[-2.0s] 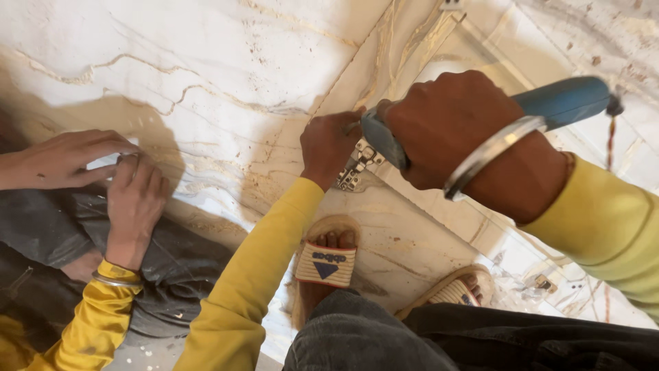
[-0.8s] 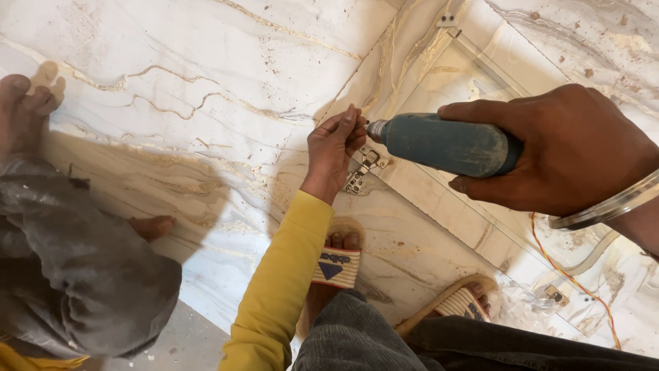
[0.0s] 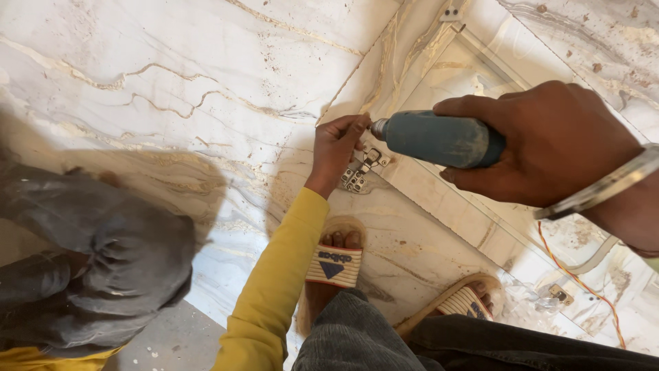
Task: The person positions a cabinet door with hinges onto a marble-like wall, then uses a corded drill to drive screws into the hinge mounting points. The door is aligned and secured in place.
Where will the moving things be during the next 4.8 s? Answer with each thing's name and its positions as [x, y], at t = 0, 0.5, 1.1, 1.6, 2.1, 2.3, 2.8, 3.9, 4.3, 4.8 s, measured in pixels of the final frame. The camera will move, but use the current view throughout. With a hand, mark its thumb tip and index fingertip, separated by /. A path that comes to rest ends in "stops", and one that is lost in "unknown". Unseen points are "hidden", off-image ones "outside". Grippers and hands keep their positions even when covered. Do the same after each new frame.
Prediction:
blue corded drill: [441, 139] [423, 138] [535, 153] [520, 133] [487, 131] [490, 195] [564, 362] [540, 358] [539, 350] outside
left hand: [364, 120]/[371, 123] [358, 143]/[371, 123] [363, 116]/[403, 114] [358, 102]/[400, 119] [369, 103]/[393, 113] [379, 100]/[374, 96] [419, 110]/[396, 75] [492, 166]/[474, 145] [485, 165]/[467, 149] [511, 203]/[513, 206]
right hand: [451, 179]/[443, 110] [430, 168]/[421, 110] [406, 166]/[404, 135] [406, 164]/[425, 161] [417, 161]/[411, 144] [511, 233]/[486, 160] [546, 362]/[577, 330] [543, 365]/[566, 339] outside outside

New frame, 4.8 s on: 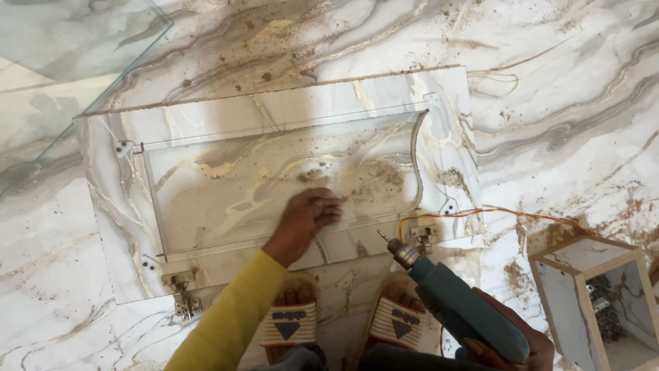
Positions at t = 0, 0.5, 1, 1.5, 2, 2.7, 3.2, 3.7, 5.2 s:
blue corded drill: [465, 309] [428, 280] [429, 280] [431, 284] [427, 289] [455, 289] [523, 284] [533, 249] [528, 176]
small screw: hidden hidden hidden [352, 218] [346, 224] [377, 210] [472, 189] [461, 162] [438, 123]
left hand: [322, 197]/[330, 194] [341, 203]/[348, 199] [338, 208]/[350, 212] [339, 212]/[348, 215] [337, 210]/[348, 223] [374, 198]/[386, 212] [434, 132]/[433, 93] [435, 131]/[430, 104] [431, 138]/[433, 102]
right hand: [469, 334]/[480, 290] [431, 297]/[443, 256] [436, 298]/[447, 258] [439, 300]/[450, 261] [432, 318]/[443, 274] [460, 318]/[475, 278] [511, 302]/[522, 273] [536, 253]/[547, 228] [539, 201]/[548, 163]

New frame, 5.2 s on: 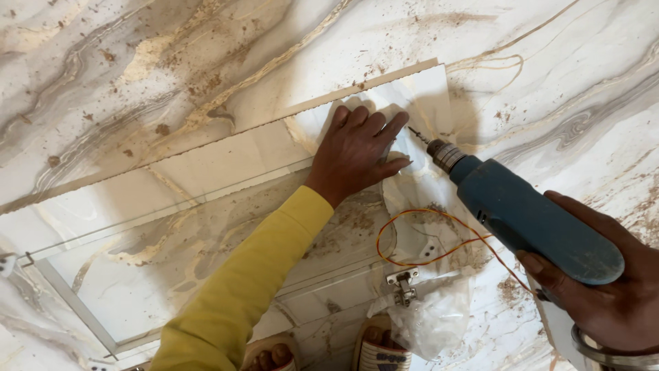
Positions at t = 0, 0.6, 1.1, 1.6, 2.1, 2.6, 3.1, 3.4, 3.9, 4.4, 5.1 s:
blue corded drill: [530, 218] [528, 209] [493, 159] [464, 160] [457, 158] [548, 273] [514, 312] [510, 318] [516, 308] [531, 224] [498, 170]
small screw: hidden hidden hidden hidden hidden hidden [381, 178] [381, 185] [391, 184] [416, 132] [403, 125]
left hand: [404, 163]/[402, 117] [404, 162]/[400, 117] [406, 163]/[401, 115] [408, 162]/[404, 112] [407, 165]/[402, 115] [390, 160]/[391, 134] [375, 154]/[392, 155] [376, 159]/[391, 175] [384, 161]/[395, 177] [420, 122]/[417, 121] [405, 118]/[400, 123]
right hand: [543, 258]/[558, 201] [534, 247]/[550, 193] [494, 200]/[505, 125] [486, 208]/[466, 125] [489, 195]/[459, 138] [512, 293]/[529, 204] [509, 331]/[525, 254] [508, 341]/[533, 270] [517, 331]/[534, 261] [523, 233]/[538, 167] [498, 190]/[506, 124]

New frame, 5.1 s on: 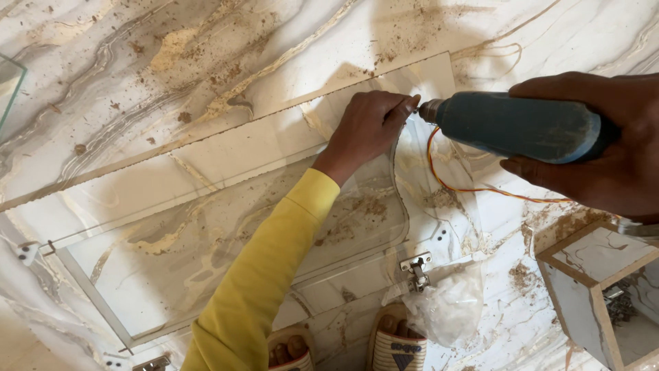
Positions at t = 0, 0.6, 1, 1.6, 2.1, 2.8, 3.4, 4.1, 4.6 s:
blue corded drill: [515, 126] [511, 121] [489, 106] [464, 129] [574, 274] [516, 262] [524, 271] stops
left hand: [415, 102]/[410, 110] [414, 108]/[408, 121] [397, 79]/[413, 94] [371, 169]/[366, 154] [366, 163]/[360, 155] [114, 325]/[94, 325] [93, 299]/[97, 306] [96, 307]/[95, 306] [85, 308]/[91, 302]
right hand: [511, 158]/[516, 93] [511, 161]/[509, 92] [480, 148]/[482, 74] [484, 157]/[477, 92] [593, 289]/[610, 255] [523, 262]/[522, 257] [426, 177]/[435, 166] [436, 171]/[436, 161] [437, 173]/[437, 161]

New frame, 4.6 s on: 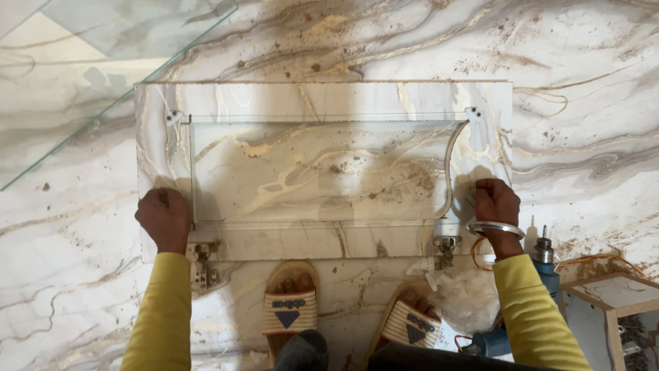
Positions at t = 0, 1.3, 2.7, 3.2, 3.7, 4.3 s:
marble-patterned cabinet door with glass panel: [324, 171] [324, 171] [324, 171] [304, 166] [302, 164] [311, 180]
left hand: [172, 189]/[173, 190] [325, 229]/[305, 196] [175, 183]/[169, 183] unknown
right hand: [478, 187]/[479, 180] [364, 232]/[374, 181] [434, 207]/[462, 177] [472, 179]/[505, 171] [471, 173]/[504, 168] [481, 179]/[509, 170]

